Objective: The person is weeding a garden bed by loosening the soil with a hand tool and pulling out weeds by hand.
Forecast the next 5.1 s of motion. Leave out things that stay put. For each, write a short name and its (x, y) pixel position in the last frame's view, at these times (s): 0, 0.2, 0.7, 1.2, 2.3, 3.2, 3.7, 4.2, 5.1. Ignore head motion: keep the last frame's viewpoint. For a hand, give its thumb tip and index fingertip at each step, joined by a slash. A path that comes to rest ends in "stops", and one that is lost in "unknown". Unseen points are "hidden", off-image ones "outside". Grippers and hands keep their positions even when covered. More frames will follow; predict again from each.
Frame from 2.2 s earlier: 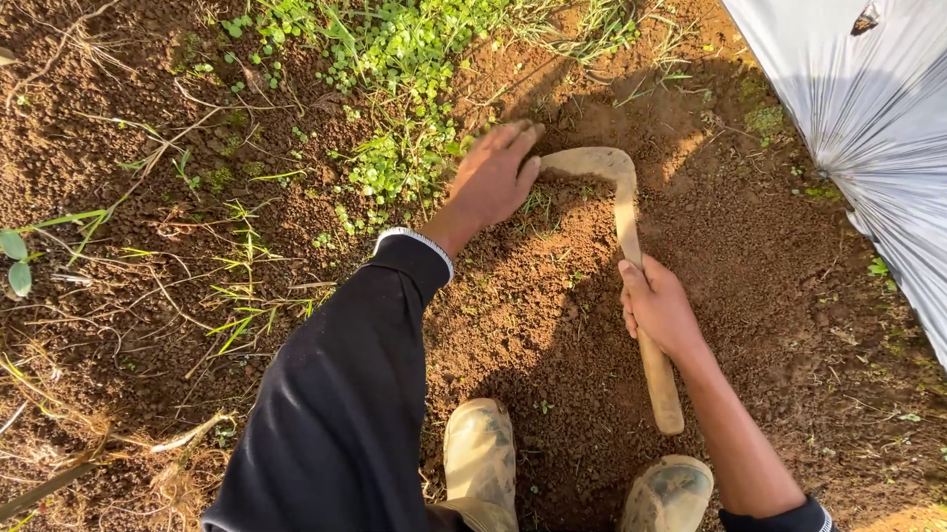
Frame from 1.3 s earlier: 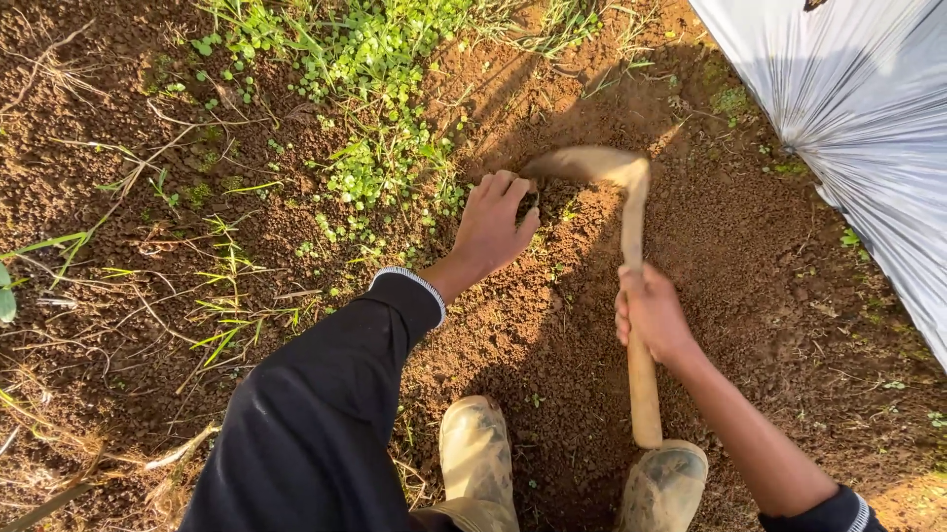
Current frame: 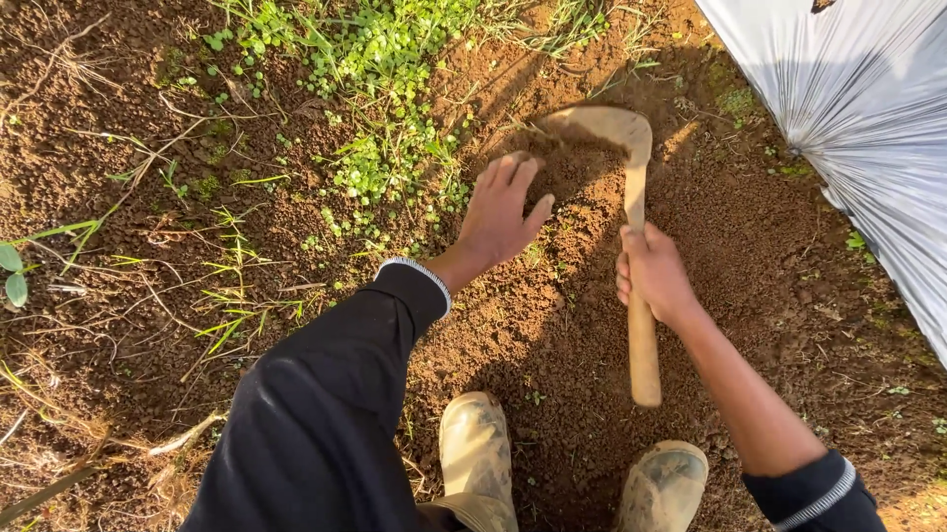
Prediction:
sickle with wooden handle: (635, 207) (634, 254) (635, 194) (583, 185) (554, 182) (568, 208) (578, 230) (596, 197) (551, 207)
left hand: (552, 197)/(538, 164) (539, 195)/(525, 151) (519, 227)/(509, 188) (440, 197)/(428, 211) (453, 201)/(448, 203) (439, 200)/(436, 205) (444, 196)/(441, 199) (444, 199)/(426, 188) (440, 189)/(430, 191)
right hand: (629, 235)/(621, 231) (646, 288)/(641, 276) (633, 231)/(618, 233) (574, 209)/(563, 211) (556, 209)/(547, 214) (572, 233)/(573, 225) (585, 259)/(588, 247) (599, 230)/(592, 244) (557, 236)/(555, 221)

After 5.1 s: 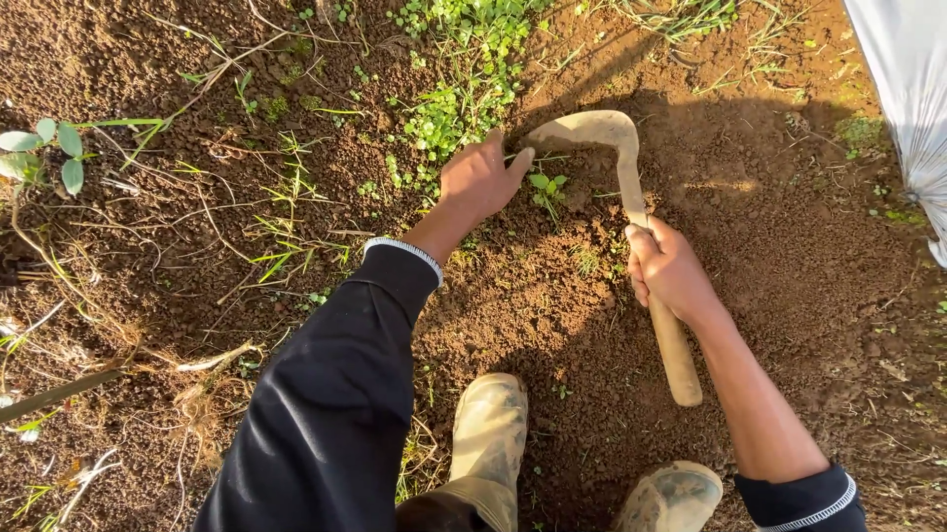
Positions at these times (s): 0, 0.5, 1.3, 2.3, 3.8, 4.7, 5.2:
sickle with wooden handle: (633, 204) (661, 179) (670, 173) (672, 230) (725, 102) (637, 152) (621, 160)
left hand: (521, 161)/(505, 161) (501, 159)/(492, 168) (514, 173)/(509, 175) (512, 176)/(506, 181) (508, 155)/(509, 165) (512, 213)/(515, 217) (507, 232)/(517, 235)
right hand: (635, 236)/(631, 220) (650, 218)/(635, 207) (654, 216)/(644, 210) (684, 261)/(678, 250) (730, 134)/(723, 152) (645, 182)/(641, 194) (633, 191)/(625, 198)

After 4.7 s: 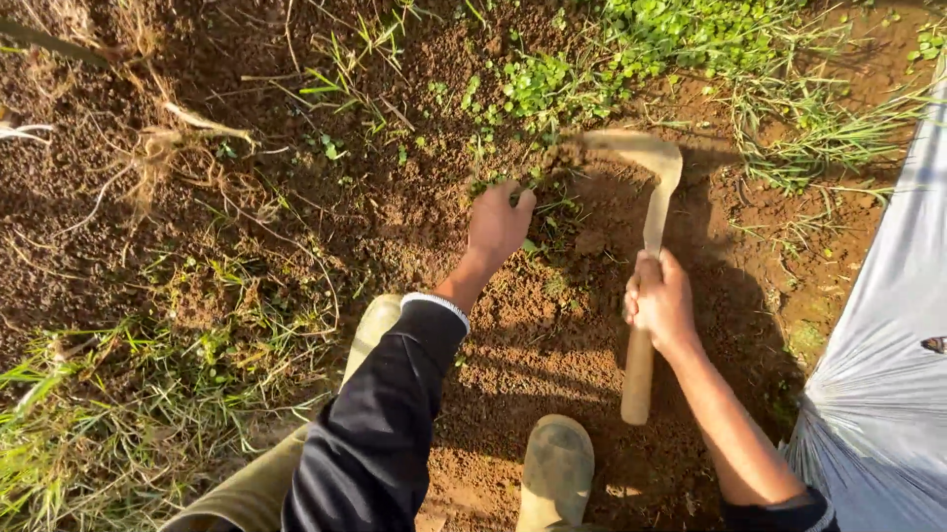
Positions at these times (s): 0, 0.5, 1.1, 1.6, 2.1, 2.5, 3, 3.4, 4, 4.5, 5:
sickle with wooden handle: (654, 231) (638, 227) (614, 254) (608, 249) (613, 242) (610, 241) (611, 226) (606, 225) (649, 206) (615, 206) (604, 233)
left hand: (531, 201)/(530, 206) (513, 213)/(518, 222) (511, 228)/(515, 243) (513, 220)/(510, 233) (484, 192)/(480, 196) (507, 221)/(498, 221) (503, 220)/(502, 219) (505, 219)/(504, 238) (504, 243)/(499, 263) (496, 246)/(496, 259) (490, 245)/(479, 231)
right hand: (641, 256)/(631, 263) (627, 256)/(617, 257) (611, 277)/(607, 269) (603, 269)/(594, 271) (607, 265)/(599, 268) (611, 264)/(600, 264) (619, 255)/(612, 248) (613, 253)/(612, 241) (642, 241)/(633, 239) (613, 240)/(604, 243) (615, 257)/(610, 251)

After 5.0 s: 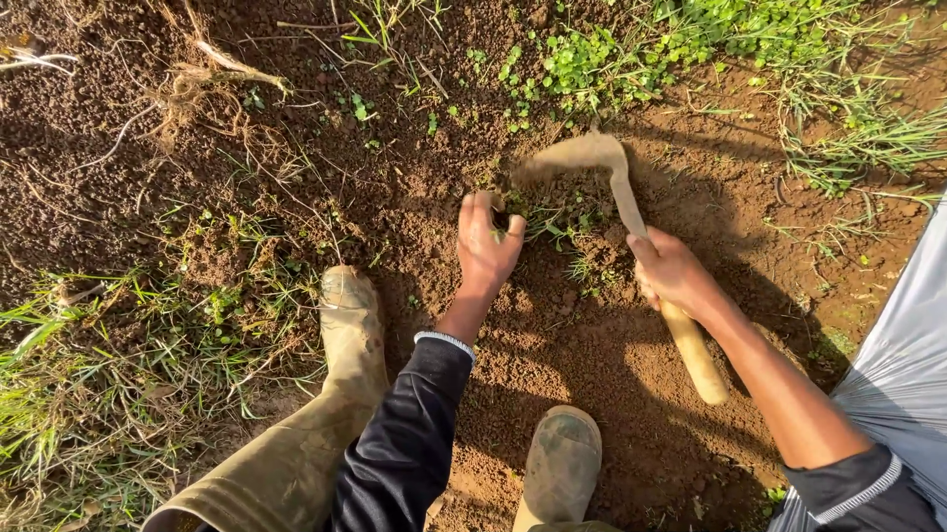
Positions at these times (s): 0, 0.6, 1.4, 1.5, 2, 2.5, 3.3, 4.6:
sickle with wooden handle: (632, 217) (709, 225) (707, 254) (737, 228) (704, 218) (687, 223) (664, 246) (803, 269)
left hand: (513, 219)/(503, 204) (616, 244)/(606, 209) (579, 238)/(563, 203) (599, 267)/(587, 231) (540, 226)/(531, 195) (562, 203)/(563, 184) (531, 225)/(526, 226) (651, 309)/(693, 277)
right hand: (643, 242)/(635, 238) (694, 254)/(686, 248) (711, 280)/(703, 281) (725, 257)/(718, 268) (696, 246)/(680, 248) (688, 248)/(676, 245) (671, 273)/(658, 272) (777, 290)/(773, 289)

